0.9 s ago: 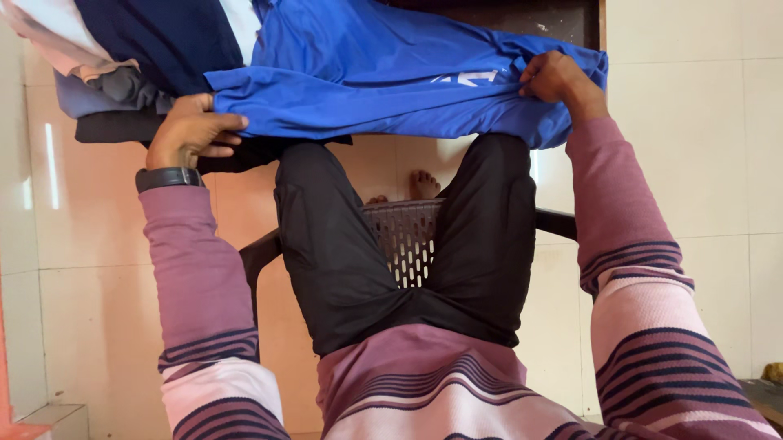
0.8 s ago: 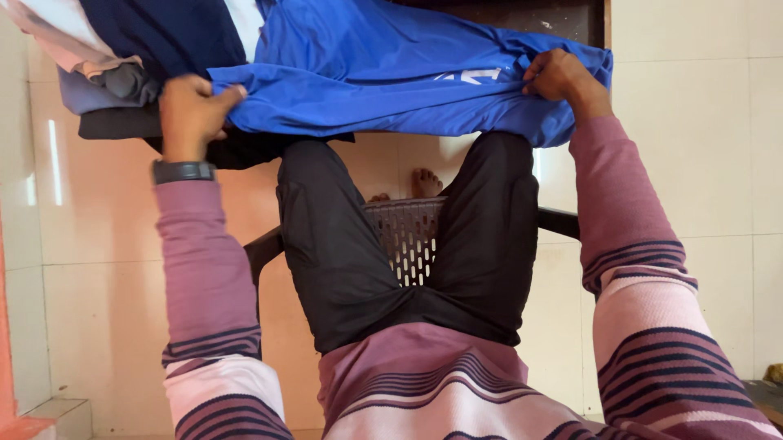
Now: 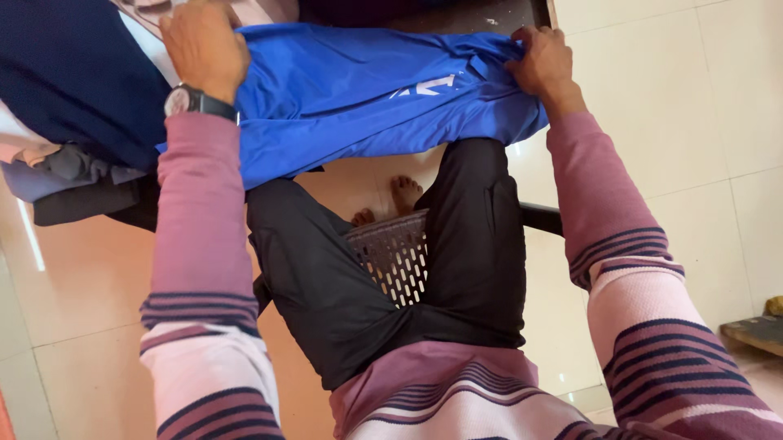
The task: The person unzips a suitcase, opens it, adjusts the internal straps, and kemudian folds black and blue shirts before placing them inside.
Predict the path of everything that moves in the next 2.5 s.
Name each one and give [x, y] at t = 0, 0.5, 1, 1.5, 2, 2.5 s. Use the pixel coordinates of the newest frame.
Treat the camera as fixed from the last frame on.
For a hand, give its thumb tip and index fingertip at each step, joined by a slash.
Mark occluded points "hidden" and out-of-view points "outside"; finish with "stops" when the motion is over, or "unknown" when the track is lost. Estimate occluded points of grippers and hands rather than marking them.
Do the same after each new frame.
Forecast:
blue shirt with white print: [373, 95] [377, 95] [383, 94] [385, 93] [390, 102] [393, 99]
left hand: [234, 35]/[230, 28] [295, 115]/[295, 108] [282, 76]/[272, 69] [310, 71]/[299, 61] [269, 64]/[264, 50] [261, 54]/[258, 54]
right hand: [509, 61]/[521, 32] [467, 84]/[466, 80] [471, 66]/[473, 65] [532, 65]/[533, 65] [514, 70]/[527, 44] [536, 37]/[539, 31]

